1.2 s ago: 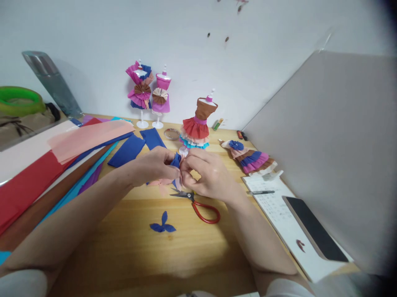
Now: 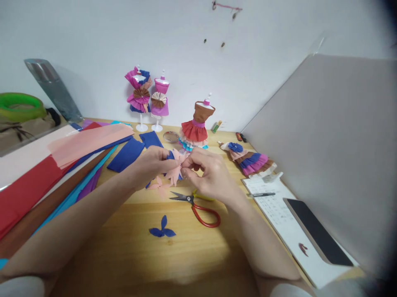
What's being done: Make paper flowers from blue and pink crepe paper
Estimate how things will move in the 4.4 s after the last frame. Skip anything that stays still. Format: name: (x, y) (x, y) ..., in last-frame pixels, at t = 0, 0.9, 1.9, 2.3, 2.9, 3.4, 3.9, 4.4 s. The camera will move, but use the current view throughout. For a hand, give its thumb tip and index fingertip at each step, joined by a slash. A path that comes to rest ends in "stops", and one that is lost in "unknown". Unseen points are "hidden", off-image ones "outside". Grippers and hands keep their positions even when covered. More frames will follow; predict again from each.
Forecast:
left hand: (184, 165)/(172, 180) (184, 159)/(175, 178) (186, 162)/(177, 180) (183, 157)/(177, 177) (184, 153)/(176, 177) (182, 162)/(178, 176) (181, 160)/(173, 177) (177, 157)/(175, 173)
right hand: (187, 167)/(187, 175) (188, 165)/(188, 169) (189, 165)/(192, 171) (188, 161)/(187, 168) (189, 158)/(186, 163) (189, 163)/(187, 171) (188, 165)/(186, 170) (186, 159)/(184, 164)

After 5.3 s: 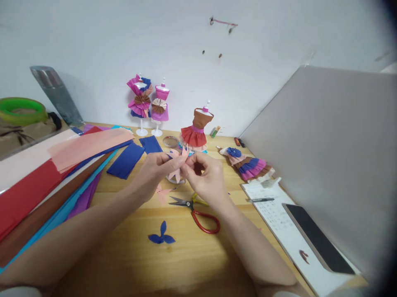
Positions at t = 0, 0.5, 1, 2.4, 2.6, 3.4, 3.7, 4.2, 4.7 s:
left hand: (185, 158)/(180, 178) (178, 163)/(170, 179) (179, 167)/(175, 182) (182, 164)/(180, 179) (183, 165)/(179, 179) (182, 161)/(178, 180) (183, 160)/(178, 180) (184, 162)/(180, 181) (187, 161)/(180, 173)
right hand: (182, 165)/(189, 173) (182, 168)/(186, 173) (184, 168)/(188, 174) (187, 167)/(187, 171) (187, 167)/(187, 171) (184, 165)/(183, 171) (184, 166)/(184, 171) (187, 165)/(187, 170) (182, 163)/(183, 161)

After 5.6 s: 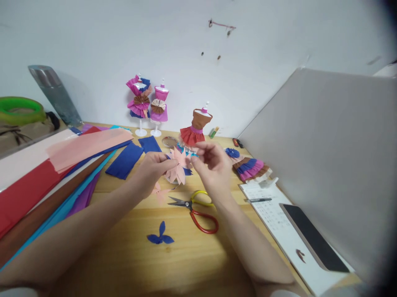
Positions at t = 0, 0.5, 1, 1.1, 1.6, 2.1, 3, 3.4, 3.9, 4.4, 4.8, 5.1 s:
pink and blue paper flower: (177, 165) (177, 164) (180, 164) (181, 165) (179, 164) (176, 166) (178, 167) (178, 183) (180, 176) (172, 175) (176, 168) (178, 168)
left hand: (182, 163)/(174, 177) (180, 161)/(176, 174) (182, 162)/(178, 174) (183, 159)/(177, 176) (181, 153)/(175, 175) (180, 152)/(176, 176) (179, 154)/(178, 170) (177, 154)/(177, 171) (181, 180)/(188, 169) (184, 171)/(171, 180) (186, 164)/(173, 181) (184, 160)/(170, 175)
right hand: (190, 159)/(193, 154) (186, 160)/(185, 157) (180, 165)/(188, 166) (181, 164)/(189, 166) (179, 165)/(179, 161) (180, 164)/(183, 169) (181, 171)/(179, 172) (187, 183)/(181, 184) (188, 177)/(184, 179) (174, 173)/(181, 176) (182, 169)/(180, 168) (176, 172)/(176, 172)

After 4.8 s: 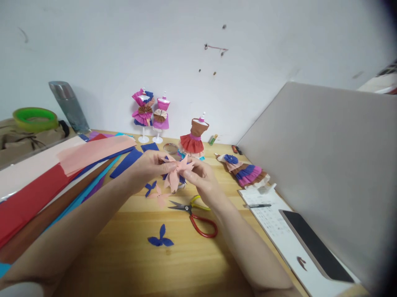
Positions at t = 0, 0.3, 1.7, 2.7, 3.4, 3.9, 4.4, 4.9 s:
pink and blue paper flower: (176, 171) (177, 171) (177, 174) (174, 162) (178, 167) stops
left hand: (185, 167)/(173, 182) (183, 163)/(171, 177) (180, 171)/(172, 178) (177, 159)/(172, 170) (180, 164)/(175, 173) (180, 165)/(175, 174) (180, 167)/(172, 177) (178, 165)/(172, 175)
right hand: (181, 171)/(180, 171) (176, 174)/(177, 175) (176, 175)/(178, 178) (184, 170)/(188, 180) (192, 170)/(191, 174) (190, 168)/(190, 171) (186, 169)/(187, 158) (188, 171)/(191, 176)

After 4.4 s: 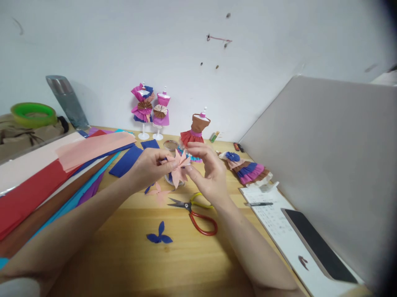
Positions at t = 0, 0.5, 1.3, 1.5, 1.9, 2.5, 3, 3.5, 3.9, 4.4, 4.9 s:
pink and blue paper flower: (179, 167) (177, 165) (181, 167) (183, 166) (173, 168) (131, 196) (137, 201) (134, 199) (134, 198) (135, 196) (140, 209)
pink paper petal cutout: (161, 194) (161, 194) (161, 194) (161, 194) (161, 194) (161, 194) (159, 197) (155, 200) (153, 206) (160, 197) (147, 231)
pink paper petal cutout: (157, 191) (157, 191) (157, 191) (157, 191) (157, 191) (157, 191) (156, 197) (153, 207) (148, 217) (143, 224) (143, 224)
left hand: (179, 163)/(171, 173) (178, 162)/(171, 171) (181, 165)/(174, 172) (185, 163)/(176, 172) (177, 169)/(172, 174) (139, 190)/(131, 201) (141, 198)/(138, 209) (141, 197)/(137, 206) (142, 197)/(139, 201) (141, 193)/(136, 201) (148, 206)/(147, 210)
right hand: (185, 166)/(187, 154) (187, 167)/(190, 172) (181, 170)/(184, 167) (183, 169)/(186, 164) (174, 171)/(178, 161) (166, 189)/(165, 195) (166, 195)/(162, 198) (154, 199)/(157, 190) (155, 211)/(155, 195) (158, 202)/(159, 193) (146, 235)/(148, 215)

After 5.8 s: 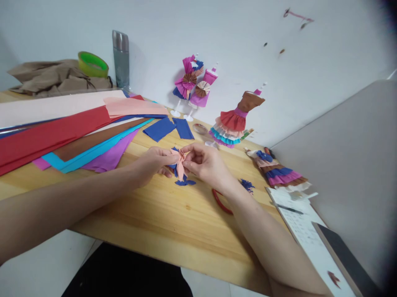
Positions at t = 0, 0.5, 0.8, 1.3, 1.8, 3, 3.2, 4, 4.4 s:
pink and blue paper flower: (177, 162) (175, 163) (179, 163) (179, 165) (178, 164) (169, 146) (169, 147) (172, 150) (172, 150)
pink paper petal cutout: (182, 161) (179, 161) (183, 162) (182, 164) (180, 164) (171, 147) (171, 147) (173, 150) (173, 150)
pink paper petal cutout: (188, 159) (188, 159) (188, 159) (188, 159) (188, 159) (188, 159) (185, 157) (189, 151) (185, 149)
left hand: (185, 159)/(183, 172) (181, 161)/(178, 169) (185, 160)/(184, 170) (186, 161)/(182, 174) (186, 166)/(179, 177) (172, 148)/(166, 157) (172, 151)/(167, 159) (175, 152)/(171, 160) (173, 151)/(172, 158)
right hand: (182, 163)/(180, 156) (183, 163)/(175, 154) (186, 163)/(179, 150) (182, 166)/(179, 155) (178, 165)/(178, 157) (189, 158)/(184, 160) (189, 161)/(182, 162) (195, 155)/(197, 155) (193, 151)/(198, 151)

